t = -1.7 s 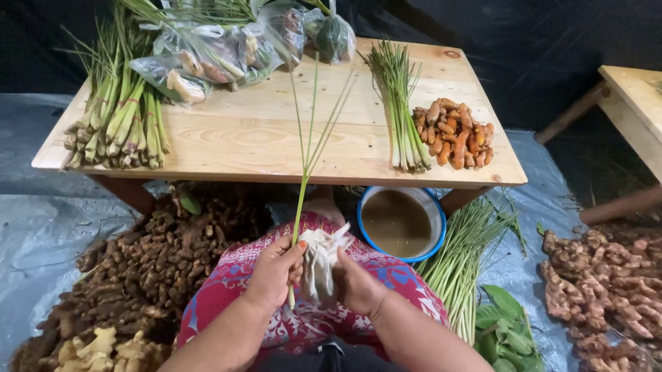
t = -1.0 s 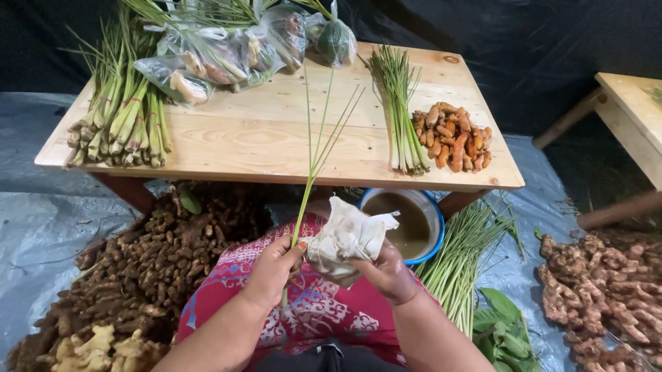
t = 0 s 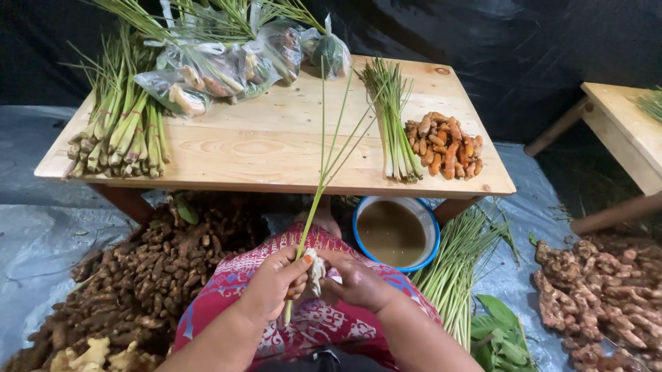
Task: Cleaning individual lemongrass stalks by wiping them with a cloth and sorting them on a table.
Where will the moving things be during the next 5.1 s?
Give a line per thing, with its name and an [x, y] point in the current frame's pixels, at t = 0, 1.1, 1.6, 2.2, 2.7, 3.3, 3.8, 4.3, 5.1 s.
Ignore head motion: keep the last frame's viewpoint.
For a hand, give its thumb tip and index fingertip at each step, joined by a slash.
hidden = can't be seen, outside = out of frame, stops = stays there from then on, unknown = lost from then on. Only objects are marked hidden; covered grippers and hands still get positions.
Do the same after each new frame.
white cloth: [317, 273] [338, 263] [308, 257] [330, 260] [383, 230] [307, 263] [308, 263] [319, 251] [314, 265]
thin-leaved lemongrass stalk: [320, 192] [308, 198] [333, 218] [348, 249] [349, 266] [295, 215] [291, 206] [319, 215] [343, 237]
left hand: [307, 261]/[312, 264] [288, 255]/[296, 260] [312, 275]/[320, 276] [307, 301]/[313, 309] [276, 329]/[277, 337] [292, 275]/[298, 270] [284, 266]/[292, 270] [300, 269]/[312, 266] [316, 291]/[321, 297]
right hand: [328, 285]/[317, 256] [359, 246]/[352, 228] [323, 271]/[312, 252] [352, 254]/[342, 240] [418, 221]/[402, 209] [309, 284]/[303, 266] [324, 265]/[311, 252] [321, 270]/[318, 251] [333, 258]/[321, 251]

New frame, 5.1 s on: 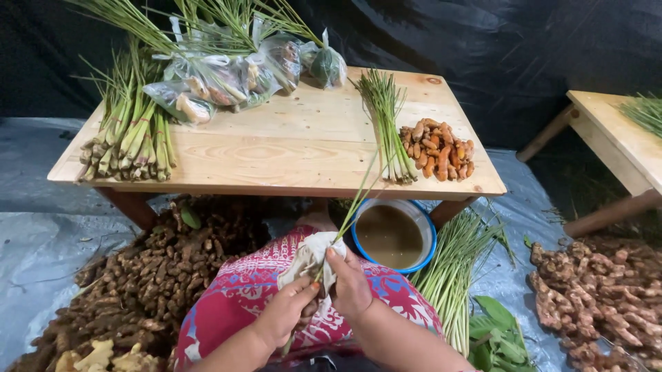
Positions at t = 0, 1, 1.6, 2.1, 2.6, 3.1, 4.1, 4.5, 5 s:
white cloth: [313, 260] [332, 242] [292, 267] [295, 277] [297, 280] [288, 256] [302, 257] stops
thin-leaved lemongrass stalk: [340, 234] [259, 231] [252, 205] [269, 200] [266, 194] [257, 189] [268, 188] stops
left hand: [315, 287]/[320, 292] [276, 284]/[288, 271] [274, 258]/[284, 250] [283, 253]/[295, 250] [286, 253]/[291, 249] [283, 221]/[291, 221] [295, 219]/[302, 230] [291, 223]/[296, 232] [291, 224]/[300, 235]
right hand: [332, 253]/[320, 246] [351, 232]/[342, 216] [309, 276]/[303, 268] [306, 258]/[305, 253] [324, 230]/[320, 225] [283, 262]/[300, 262] [324, 170]/[329, 176] [327, 178]/[334, 181] [312, 223]/[326, 226]

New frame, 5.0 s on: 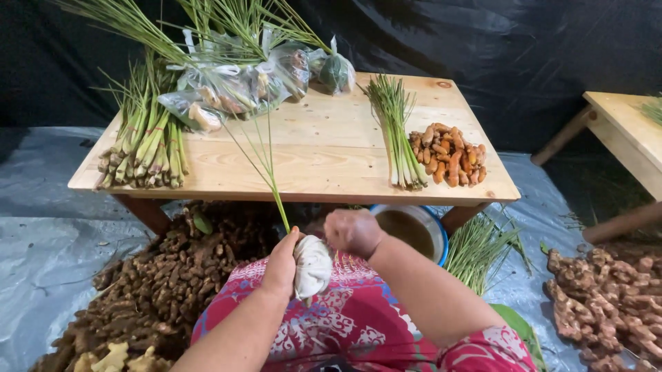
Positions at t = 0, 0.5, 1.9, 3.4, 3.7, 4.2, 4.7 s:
white cloth: [311, 267] [307, 270] hidden [333, 205] [318, 202] [312, 198] [309, 208]
thin-leaved lemongrass stalk: [277, 196] [278, 191] [297, 175] [310, 156] [289, 120] [294, 118] [284, 130]
left hand: [301, 229]/[309, 240] [300, 224]/[306, 227] [302, 197]/[316, 184] [324, 196]/[328, 199] [310, 167]/[309, 168] [306, 166]/[308, 161] [302, 175]/[303, 170]
right hand: [321, 228]/[336, 231] [306, 248]/[317, 249] [317, 216]/[319, 180] [326, 235]/[322, 225] [360, 132]/[363, 134] [345, 141]/[348, 132] [352, 156]/[345, 145]

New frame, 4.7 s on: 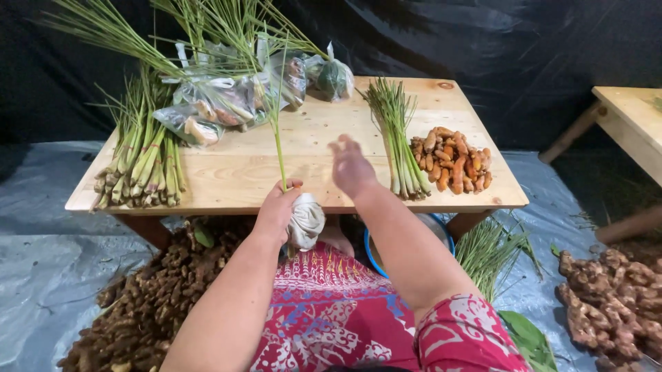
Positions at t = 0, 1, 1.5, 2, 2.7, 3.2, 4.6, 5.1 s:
white cloth: [305, 221] [313, 242] [318, 251] [373, 216] [333, 258] [326, 306] [340, 276] [423, 188]
thin-leaved lemongrass stalk: [277, 143] [297, 161] [329, 209] [348, 261] [326, 228] [274, 206] [293, 161] [404, 124]
left hand: [297, 189]/[298, 183] [309, 205]/[314, 209] [311, 257]/[315, 238] [302, 331]/[311, 327] [291, 274]/[294, 271] [282, 202]/[288, 224] [311, 202]/[326, 211] [334, 235]/[336, 221]
right hand: [349, 166]/[341, 154] [317, 235]/[314, 222] [326, 254]/[328, 228] [389, 204]/[374, 197] [325, 263]/[324, 257] [320, 309]/[315, 296] [330, 280]/[328, 278] [414, 181]/[425, 178]

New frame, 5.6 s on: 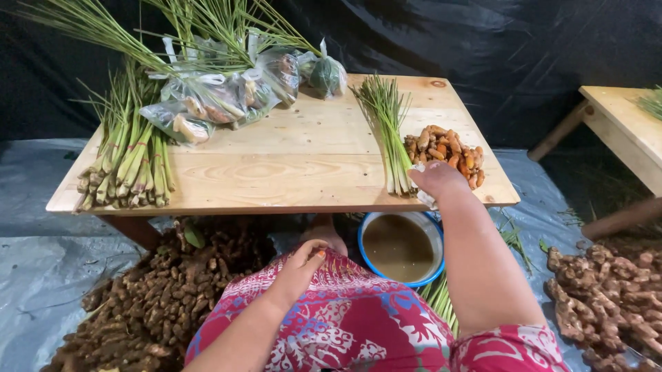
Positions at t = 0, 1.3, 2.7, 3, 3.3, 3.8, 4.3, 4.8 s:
white cloth: [422, 186] [329, 292] [334, 314] [335, 310] [336, 318] [343, 346] [321, 334] [320, 335]
lemongrass stalk with three splayed leaves: hidden hidden hidden hidden [503, 297] [349, 247] [312, 260] [312, 260]
left hand: [324, 256]/[329, 244] [327, 277]/[335, 272] [319, 291]/[332, 298] [320, 290]/[333, 296] [327, 300]/[335, 297] [354, 312]/[365, 289] [327, 298]/[334, 300] [327, 300]/[334, 303]
right hand: [410, 169]/[430, 175] [329, 301]/[332, 268] [455, 304]/[462, 307] [477, 309]/[474, 314] [496, 314]/[490, 312] [370, 323]/[370, 316] [411, 170]/[420, 171] [414, 168]/[419, 173]

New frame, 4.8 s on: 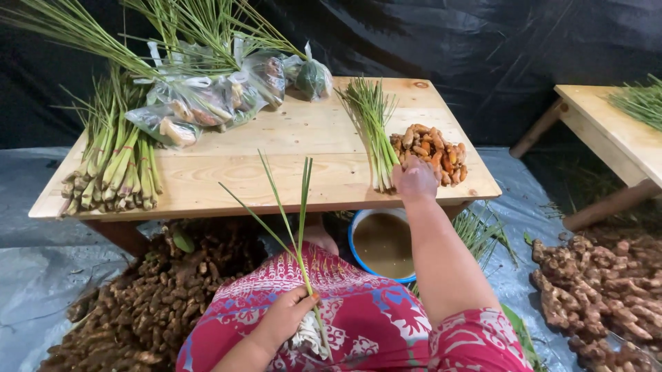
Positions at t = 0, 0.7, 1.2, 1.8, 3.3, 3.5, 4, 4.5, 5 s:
white cloth: [309, 333] [310, 335] [308, 336] [298, 329] [327, 282] [345, 266] [359, 232] [399, 202] [308, 285]
lemongrass stalk with three splayed leaves: [300, 259] [304, 262] [299, 261] [258, 228] [334, 243] [342, 255] [324, 279] [267, 273] [312, 258]
left hand: [315, 299]/[322, 301] [317, 303]/[324, 302] [314, 300]/[321, 305] [299, 290]/[311, 280] [315, 310]/[327, 311] [311, 329]/[323, 325] [279, 359]/[281, 363] [242, 358]/[249, 360] [285, 338]/[295, 339]
right hand: [398, 167]/[403, 172] [396, 175]/[404, 176] [395, 184]/[396, 182] [312, 316]/[306, 320] [325, 281]/[315, 275] [341, 261]/[331, 255] [364, 221]/[352, 219] [412, 194]/[404, 183] [311, 273]/[297, 272]

